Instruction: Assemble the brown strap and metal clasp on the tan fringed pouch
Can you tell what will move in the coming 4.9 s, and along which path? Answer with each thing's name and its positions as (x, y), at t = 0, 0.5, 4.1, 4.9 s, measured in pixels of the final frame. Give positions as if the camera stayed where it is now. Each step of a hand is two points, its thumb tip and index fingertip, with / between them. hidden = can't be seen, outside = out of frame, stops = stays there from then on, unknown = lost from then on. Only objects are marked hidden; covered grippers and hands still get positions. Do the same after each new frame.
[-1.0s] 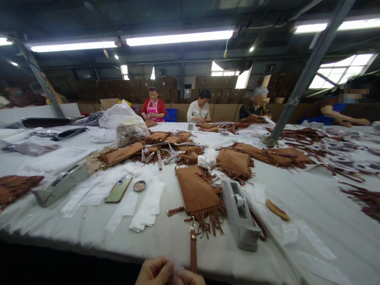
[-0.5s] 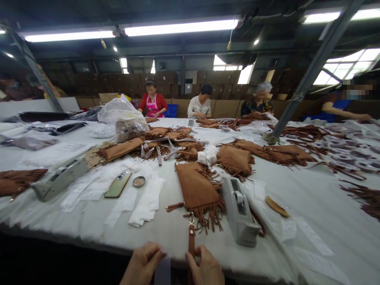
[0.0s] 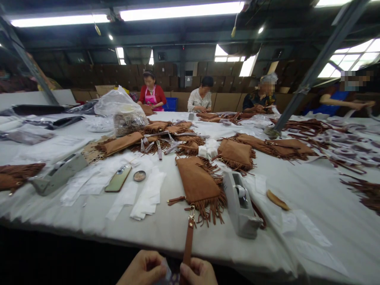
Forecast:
tan fringed pouch: (198, 181) (198, 181) (195, 189) (193, 197)
brown strap with metal clasp: (188, 244) (189, 240) (174, 246) (174, 247)
clear plastic sleeve: (167, 273) (162, 269) (162, 259) (165, 258)
left hand: (167, 269)/(165, 275) (165, 258)/(157, 274) (168, 259)/(162, 275) (168, 241)/(169, 264)
right hand: (180, 263)/(180, 270) (178, 249)/(175, 250) (175, 228)/(177, 238) (173, 228)/(173, 231)

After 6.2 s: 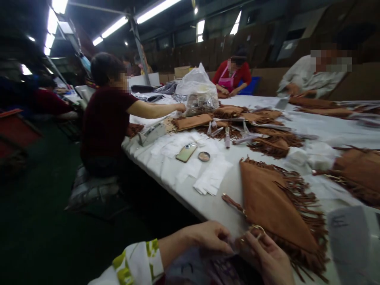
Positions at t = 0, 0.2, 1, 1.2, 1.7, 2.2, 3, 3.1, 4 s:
tan fringed pouch: (275, 206) (276, 205) (292, 213) (293, 213) (293, 215) (290, 215) (288, 218) (283, 214) (283, 214)
brown strap with metal clasp: (242, 242) (243, 239) (246, 251) (247, 253) (253, 254) (248, 248) (246, 244) (244, 244) (232, 243)
clear plastic sleeve: (231, 246) (232, 243) (232, 255) (234, 260) (248, 261) (243, 250) (243, 244) (240, 244) (232, 242)
left hand: (232, 252)/(229, 250) (236, 245)/(232, 246) (245, 267)/(232, 261) (246, 262)/(233, 262) (262, 262)/(248, 260) (255, 249)/(243, 251) (255, 233)/(243, 242) (258, 232)/(246, 240) (238, 235)/(234, 255)
right hand: (246, 234)/(248, 230) (246, 234)/(249, 230) (256, 236)/(257, 237) (258, 238)/(258, 237) (255, 240)/(257, 238) (268, 230)/(256, 240) (256, 235)/(249, 250) (250, 237)/(240, 246) (234, 232)/(232, 240)

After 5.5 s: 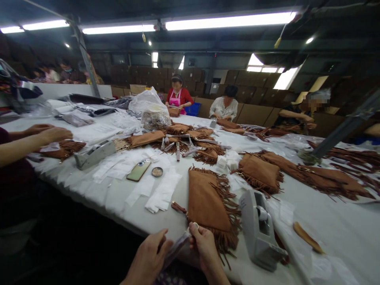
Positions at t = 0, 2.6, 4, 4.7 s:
brown strap with metal clasp: (177, 248) (180, 241) (182, 244) (178, 249)
clear plastic sleeve: (176, 249) (180, 241) (182, 244) (178, 249)
left hand: (170, 241)/(170, 233) (182, 240)/(189, 242) (183, 242)/(182, 228) (184, 236)/(183, 248)

